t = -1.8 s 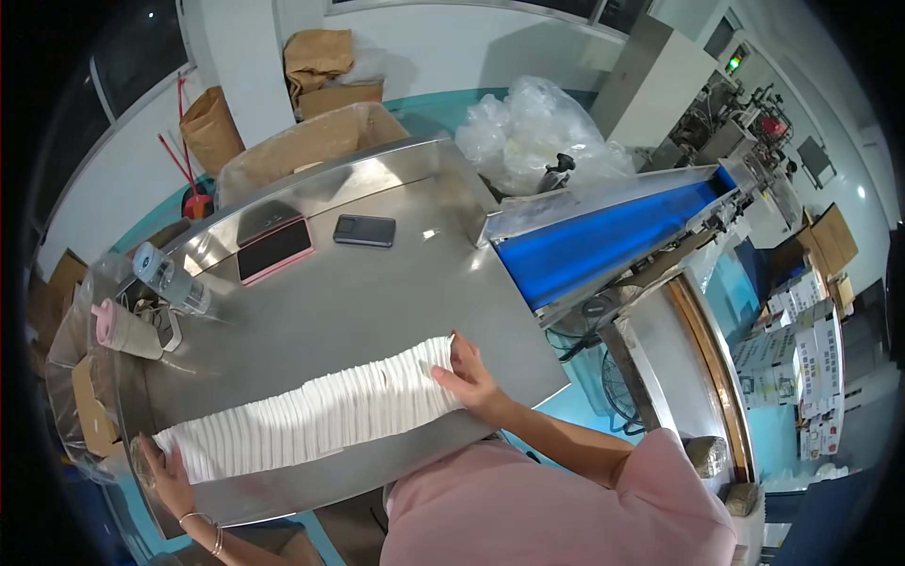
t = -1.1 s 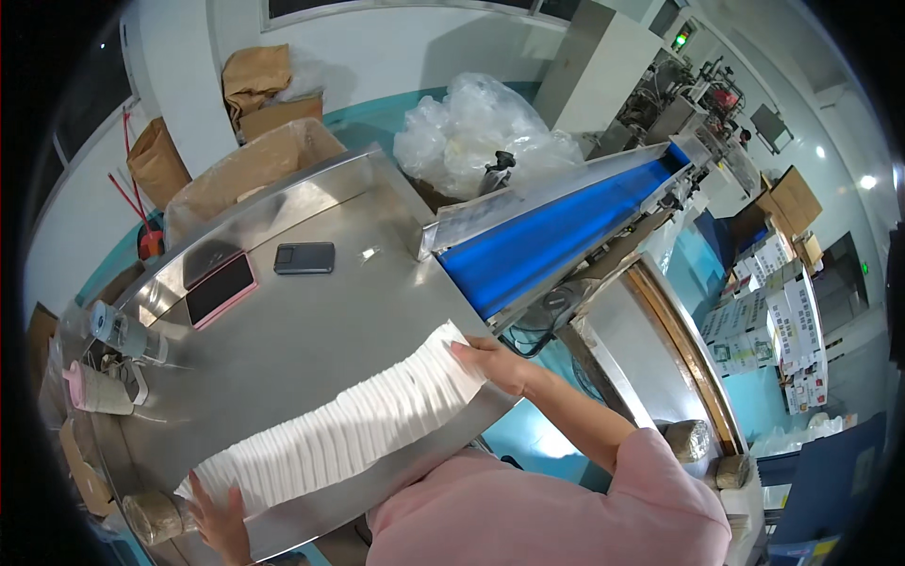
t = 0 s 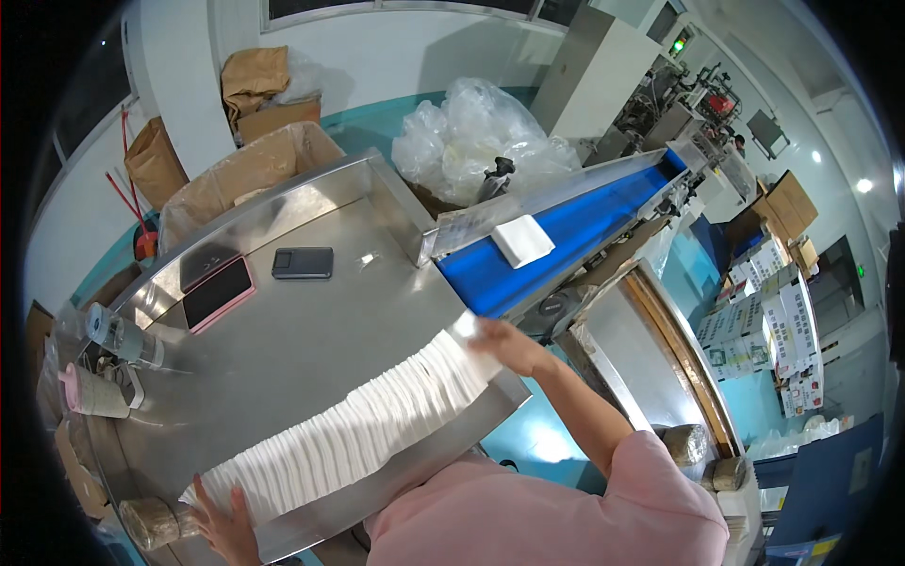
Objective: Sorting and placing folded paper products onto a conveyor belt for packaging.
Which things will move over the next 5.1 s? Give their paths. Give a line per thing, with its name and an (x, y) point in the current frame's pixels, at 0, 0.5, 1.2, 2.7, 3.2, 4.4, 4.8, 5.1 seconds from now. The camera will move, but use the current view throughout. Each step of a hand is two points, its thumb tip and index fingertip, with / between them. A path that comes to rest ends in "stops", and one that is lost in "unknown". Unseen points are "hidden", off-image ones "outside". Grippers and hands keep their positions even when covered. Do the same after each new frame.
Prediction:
row of white folded paper napkins: (346, 441) (343, 439) (343, 439) (345, 436) (347, 436) (353, 434) (353, 432) (364, 428)
small stack of white napkins: (474, 341) (498, 251) (498, 251) hidden hidden hidden hidden hidden
left hand: (235, 496)/(197, 483) (241, 495)/(203, 482) (251, 491)/(206, 477) (281, 488)/(231, 465) (289, 491)/(237, 467) (311, 492)/(257, 462) (320, 496)/(263, 463) unknown
right hand: (473, 335)/(463, 326) (463, 342)/(458, 338) (473, 322)/(464, 319) (462, 351)/(458, 340) (460, 348)/(463, 350) (459, 355)/(453, 345) (464, 351)/(460, 347) (472, 339)/(467, 332)

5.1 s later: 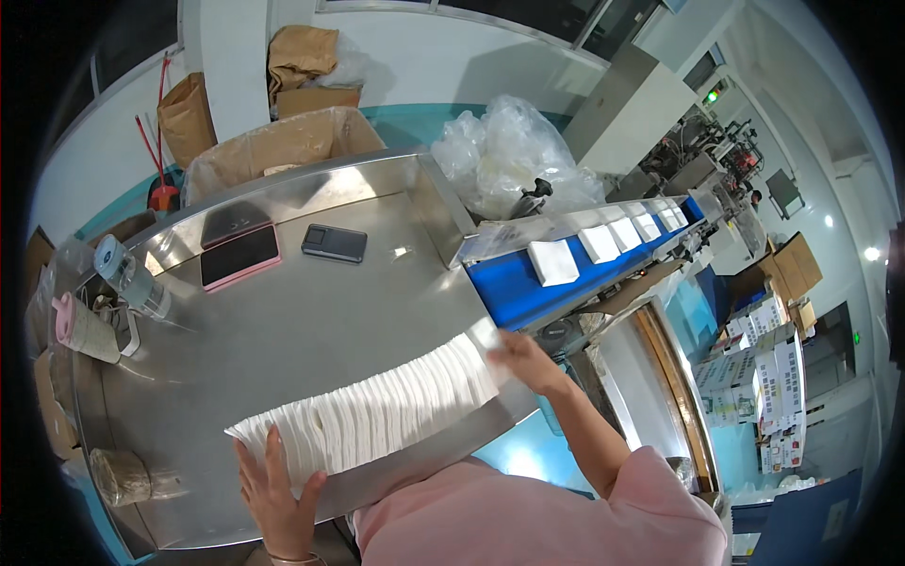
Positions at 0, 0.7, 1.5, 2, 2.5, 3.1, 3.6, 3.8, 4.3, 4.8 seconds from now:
row of white folded paper napkins: (373, 416) (377, 413) (381, 409) (394, 403) (403, 402) (408, 401) (410, 395) (412, 392) stops
right hand: (497, 344)/(491, 338) (511, 328)/(501, 323) (485, 355)/(482, 356) (507, 329)/(498, 325) (514, 323)/(504, 318) (515, 324)/(503, 323) (494, 342)/(486, 338) (503, 336)/(500, 322) (509, 325)/(499, 321) (494, 338)/(484, 338)

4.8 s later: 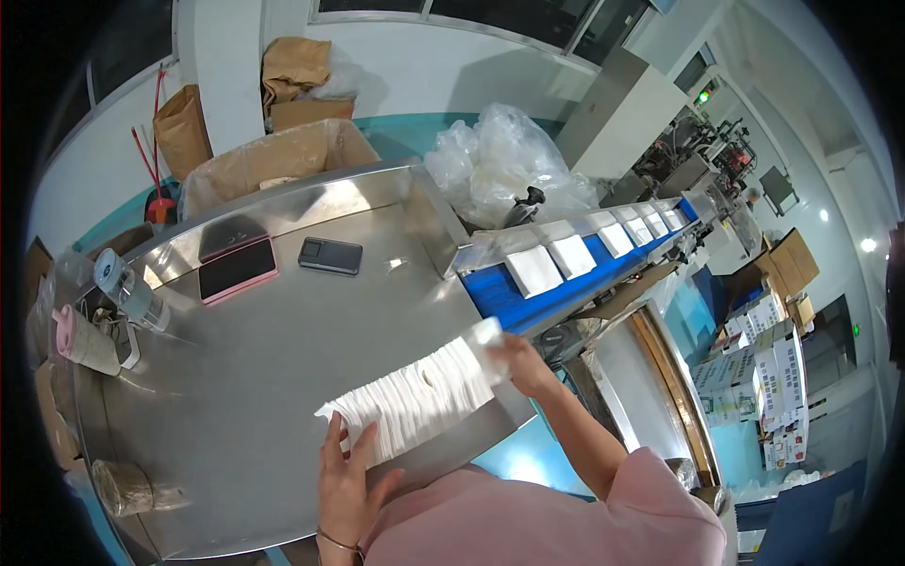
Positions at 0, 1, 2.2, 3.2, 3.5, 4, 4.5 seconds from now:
row of white folded paper napkins: (416, 398) (414, 394) (427, 378) (434, 385) (438, 381) (439, 380) (446, 380)
left hand: (399, 476)/(376, 430) (410, 468)/(389, 424) (462, 416)/(460, 357) (473, 420)/(467, 359) (475, 419)/(473, 360) (478, 416)/(469, 356) (480, 412)/(470, 352)
right hand: (491, 347)/(482, 346) (474, 364)/(470, 367) (465, 367)/(468, 363) (509, 333)/(505, 324) (470, 370)/(469, 366) (470, 373)/(471, 365) (490, 350)/(484, 343)

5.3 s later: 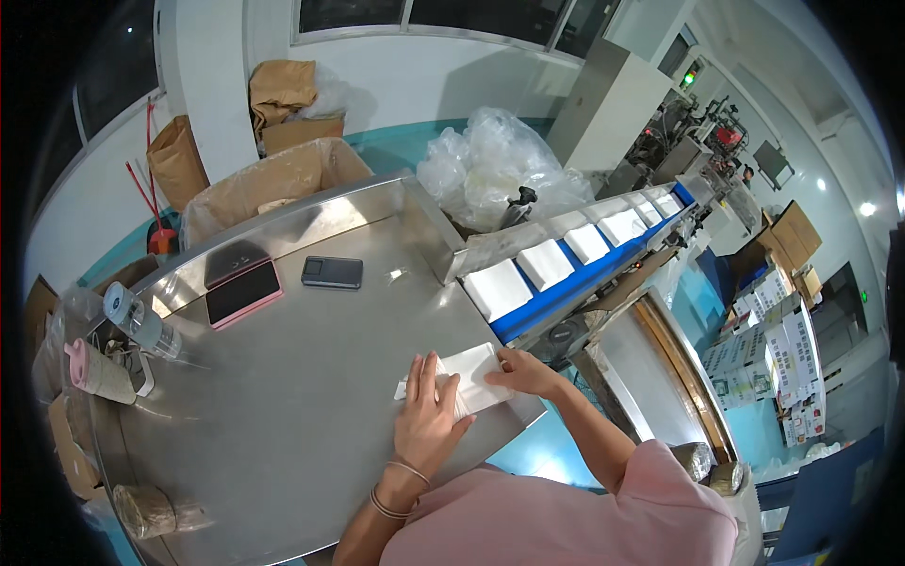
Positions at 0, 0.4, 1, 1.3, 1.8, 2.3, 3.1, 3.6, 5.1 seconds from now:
row of white folded paper napkins: (450, 385) (432, 394) (428, 397) (434, 395) (429, 404) (425, 407) (431, 439) (450, 444) (519, 271)
small stack of white napkins: hidden hidden hidden hidden (483, 315) (510, 281) (510, 281) (510, 281) hidden
left hand: (478, 418)/(459, 380) (455, 435)/(378, 388) (466, 438)/(415, 383) (477, 442)/(448, 386) (474, 445)/(444, 392) (434, 426)/(374, 378) (419, 439)/(378, 409) (430, 453)/(383, 421) (404, 413)/(395, 390)
right hand: (492, 376)/(498, 360) (493, 348)/(482, 345) (446, 397)/(455, 387) (454, 391)/(447, 372) (505, 336)/(492, 336) (469, 410)/(451, 382) (481, 428)/(477, 426) (482, 421)/(474, 401) (514, 307)/(511, 304)

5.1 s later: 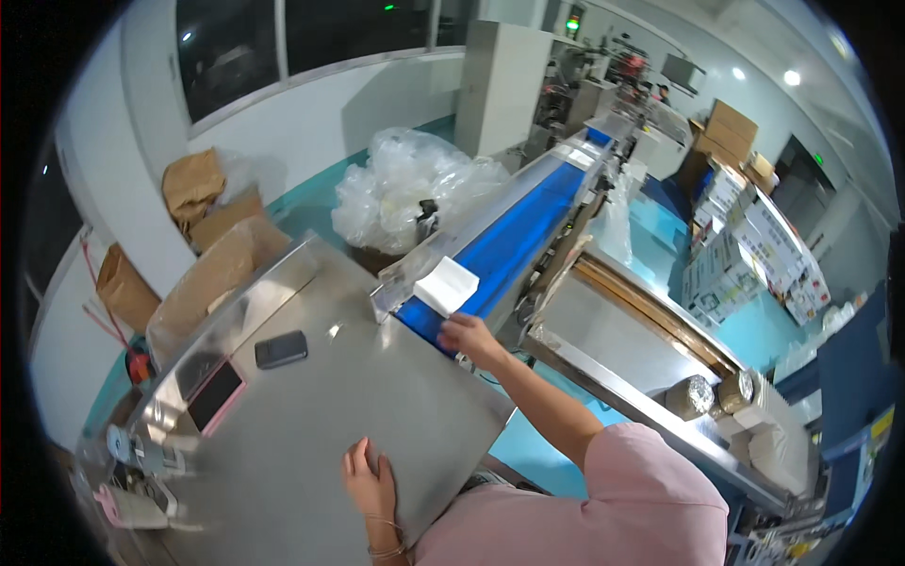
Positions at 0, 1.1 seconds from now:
row of white folded paper napkins: (445, 286) (619, 225)
left hand: (387, 459)/(370, 441) (543, 447)/(536, 419)
right hand: (450, 323)/(449, 320) (766, 424)/(781, 420)

